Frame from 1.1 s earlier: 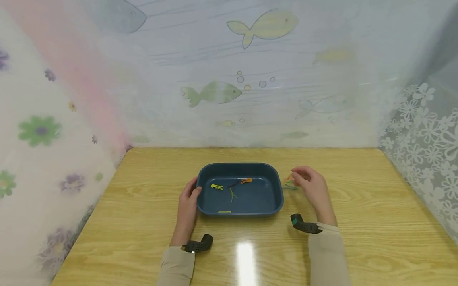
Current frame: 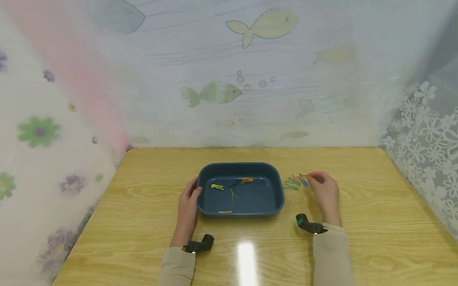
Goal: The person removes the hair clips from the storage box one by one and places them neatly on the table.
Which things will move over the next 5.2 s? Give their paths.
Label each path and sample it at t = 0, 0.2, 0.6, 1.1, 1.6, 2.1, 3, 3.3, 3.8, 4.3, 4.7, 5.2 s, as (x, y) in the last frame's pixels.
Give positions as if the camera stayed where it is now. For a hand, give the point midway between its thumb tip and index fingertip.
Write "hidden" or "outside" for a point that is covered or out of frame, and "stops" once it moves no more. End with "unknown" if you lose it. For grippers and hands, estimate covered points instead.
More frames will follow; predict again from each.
orange hair clip: (303, 176) (305, 175) (306, 177) (309, 177) (310, 179) (313, 177) (307, 180) (304, 180) stops
right hand: (307, 175) (308, 175) (310, 176) (314, 176) (314, 177) (318, 177) (306, 178) (304, 176) (305, 171) (292, 165) (278, 166) (265, 170)

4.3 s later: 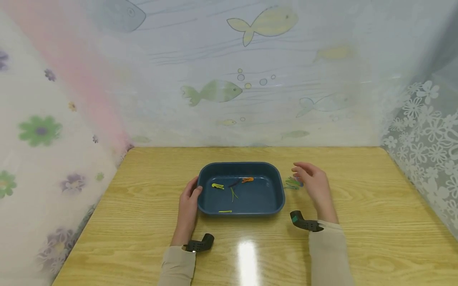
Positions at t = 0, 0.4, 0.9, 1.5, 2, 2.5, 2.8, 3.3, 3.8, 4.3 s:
right hand: (293, 165) (278, 165) (265, 169) (253, 169) (247, 176) (246, 182) (248, 186) (246, 184) stops

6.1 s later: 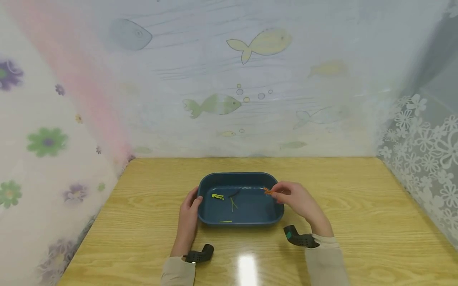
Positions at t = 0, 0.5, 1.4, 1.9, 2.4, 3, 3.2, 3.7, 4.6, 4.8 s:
orange hair clip: (269, 191) (280, 188) (297, 179) (303, 182) (305, 183) (308, 187) stops
right hand: (269, 193) (279, 189) (297, 180) (304, 183) (307, 185) (311, 188) (311, 189) (311, 188) (306, 188) (305, 188)

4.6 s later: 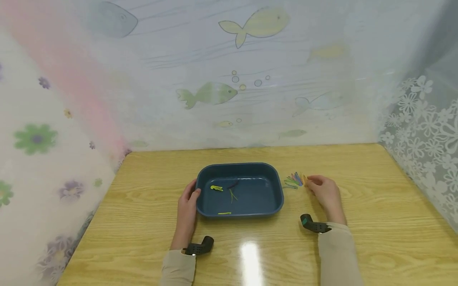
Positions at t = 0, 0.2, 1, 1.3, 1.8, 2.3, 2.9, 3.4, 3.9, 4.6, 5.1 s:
right hand: (306, 179) (305, 178) (297, 166) (276, 162) (257, 170) (245, 180) (232, 187) (225, 195) (226, 202) (232, 193) (236, 191)

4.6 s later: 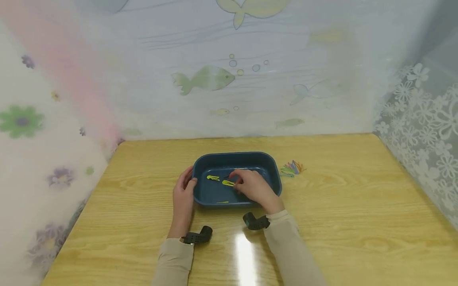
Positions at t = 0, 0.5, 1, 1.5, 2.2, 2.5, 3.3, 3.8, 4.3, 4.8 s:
yellow hair clip: (228, 184) (233, 180) (241, 172) (254, 167) (265, 161) (270, 160) (286, 157) (290, 160) (300, 162) (302, 162)
right hand: (230, 182) (233, 180) (238, 174) (252, 165) (265, 158) (269, 157) (287, 151) (293, 154) (304, 158) (307, 159)

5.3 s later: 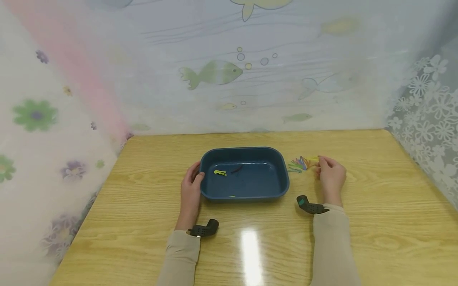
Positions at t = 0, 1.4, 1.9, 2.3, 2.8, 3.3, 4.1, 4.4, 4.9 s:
right hand: (317, 156) (321, 159) (317, 154) (309, 150) (293, 144) (267, 147) (241, 159) (236, 165) (235, 169)

